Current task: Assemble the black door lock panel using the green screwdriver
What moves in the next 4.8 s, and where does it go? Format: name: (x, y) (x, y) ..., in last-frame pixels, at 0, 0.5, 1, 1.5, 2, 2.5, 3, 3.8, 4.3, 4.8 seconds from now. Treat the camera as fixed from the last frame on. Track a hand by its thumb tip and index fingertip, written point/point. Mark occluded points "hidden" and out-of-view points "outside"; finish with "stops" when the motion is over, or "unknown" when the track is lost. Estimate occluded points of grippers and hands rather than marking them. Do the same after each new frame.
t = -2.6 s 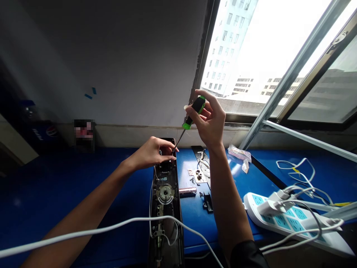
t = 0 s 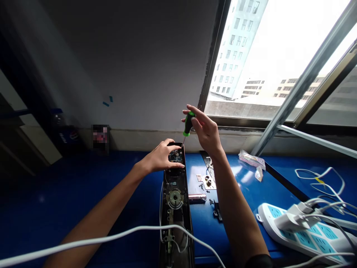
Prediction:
green and black screwdriver: (188, 127) (189, 129) (187, 127) (187, 128) (187, 126) (185, 124) (186, 124) (203, 141) (199, 151) (199, 150)
left hand: (185, 167)/(182, 148) (185, 168)/(181, 148) (185, 168)/(182, 147) (185, 167)/(181, 147) (185, 168)/(181, 143) (185, 168)/(181, 140) (185, 167)/(182, 141) (188, 158)/(189, 149) (192, 171)/(196, 170) (190, 170)/(193, 168)
right hand: (190, 121)/(185, 107) (189, 123)/(187, 111) (190, 121)/(184, 107) (185, 123)/(184, 112) (185, 127)/(184, 110) (184, 130)/(184, 108) (184, 133)/(184, 110) (200, 145)/(199, 128) (197, 157)/(194, 143) (196, 155)/(193, 141)

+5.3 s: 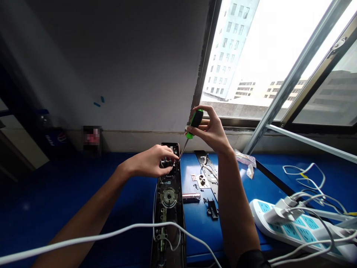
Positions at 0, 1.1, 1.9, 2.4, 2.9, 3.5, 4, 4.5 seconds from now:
green and black screwdriver: (194, 125) (189, 120) (169, 126) (161, 131) (161, 132) (162, 133) (161, 134) (163, 136)
left hand: (172, 168)/(182, 163) (173, 159)/(170, 160) (159, 155)/(158, 154) (160, 156)/(158, 155) (165, 157)/(164, 148) stops
right hand: (188, 130)/(194, 111) (183, 127)/(191, 99) (166, 134)/(168, 107) (160, 139)/(156, 115) (161, 138)/(154, 117) (160, 139)/(154, 117) (163, 133)/(154, 116) (161, 135)/(153, 120)

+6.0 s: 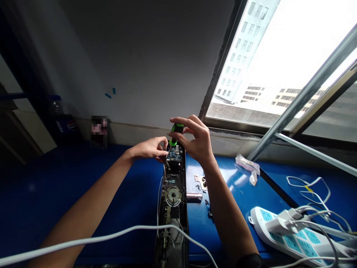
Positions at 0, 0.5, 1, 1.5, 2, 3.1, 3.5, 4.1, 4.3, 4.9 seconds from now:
green and black screwdriver: (176, 135) (171, 135) (183, 128) (196, 149) (193, 170) (191, 173) (191, 173) (191, 185) (190, 189) (189, 189)
black door lock panel: (173, 207) (173, 206) (173, 207) (171, 205) (169, 203) (169, 201) (170, 200) (172, 189) stops
left hand: (172, 155)/(171, 146) (173, 156)/(173, 147) (168, 155)/(168, 148) (165, 152)/(164, 145) (164, 151)/(164, 146) (180, 173)/(184, 175) (180, 170)/(184, 172) (178, 161)/(182, 163) (179, 161)/(184, 164) (181, 164)/(187, 167)
right hand: (171, 132)/(169, 119) (171, 131)/(163, 122) (182, 129)/(181, 110) (191, 150)/(193, 142) (188, 174)/(187, 168) (183, 175)/(182, 168) (184, 176)/(182, 168) (185, 188)/(184, 178) (185, 189)/(185, 179) (190, 177)/(186, 170)

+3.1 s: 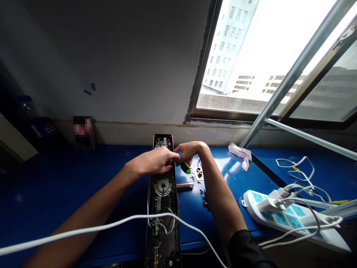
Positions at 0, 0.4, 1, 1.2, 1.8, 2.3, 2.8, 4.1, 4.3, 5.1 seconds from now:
green and black screwdriver: (184, 166) (184, 166) (185, 177) (185, 182) stops
black door lock panel: (163, 197) (163, 195) (165, 184) stops
small square copper-coloured part: hidden hidden hidden hidden hidden (189, 167) (188, 166) (164, 149) (164, 149) (162, 152)
left hand: (172, 168)/(176, 169) (172, 164)/(177, 166) (170, 155)/(175, 157) (171, 156)/(176, 158) (172, 159)/(179, 160) (179, 162)/(181, 164) (179, 162)/(180, 165) (156, 154)/(157, 156) stops
right hand: (176, 169)/(175, 163) (177, 169)/(175, 162) (179, 181)/(178, 171) (179, 182)/(179, 173) (183, 171)/(180, 164) (195, 177)/(189, 167) (192, 176)/(189, 166) (166, 151)/(169, 149) (166, 151)/(168, 149) (164, 155)/(164, 151)

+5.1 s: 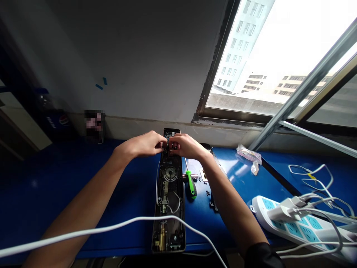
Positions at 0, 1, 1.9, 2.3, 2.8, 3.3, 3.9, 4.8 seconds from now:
black plastic bracket: (214, 203) (214, 203) (214, 203) (213, 182) (174, 150) (172, 149) (171, 152) (169, 153)
small square copper-coloured part: (170, 150) (173, 150) (181, 151) (181, 151) hidden hidden hidden hidden
left hand: (163, 150)/(162, 153) (166, 150)/(165, 153) (210, 187)/(219, 194) (207, 178)/(214, 180) (168, 149)/(178, 147) (165, 148)/(175, 146) (166, 147)/(172, 145) (167, 147)/(163, 150)
right hand: (171, 152)/(171, 149) (180, 150)/(177, 146) (223, 152)/(226, 154) (229, 154)/(230, 155) (188, 154)/(186, 148) (179, 152)/(178, 152) (177, 153)/(175, 153) (174, 155)/(174, 153)

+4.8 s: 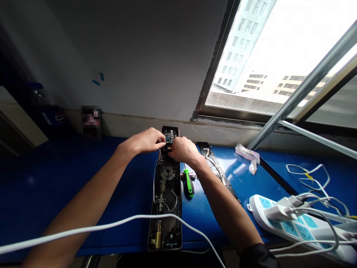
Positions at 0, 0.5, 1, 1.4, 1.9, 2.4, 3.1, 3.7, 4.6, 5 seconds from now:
black door lock panel: (167, 183) (167, 183) (168, 188) (169, 192) stops
left hand: (165, 145)/(161, 148) (163, 143)/(162, 138) (162, 148)/(161, 142) (164, 149)/(160, 143) (161, 149)/(165, 145) (155, 166)/(157, 163) (166, 147)/(167, 144) (169, 147)/(170, 140) (161, 149)/(161, 141) (162, 151)/(162, 143)
right hand: (172, 154)/(172, 151) (180, 145)/(180, 144) (180, 152)/(179, 149) (181, 153)/(181, 150) (181, 146)/(184, 145) (178, 147)/(182, 147) (178, 147)/(181, 145) (176, 142)/(179, 140) (175, 147)/(169, 151) (173, 149)/(164, 146)

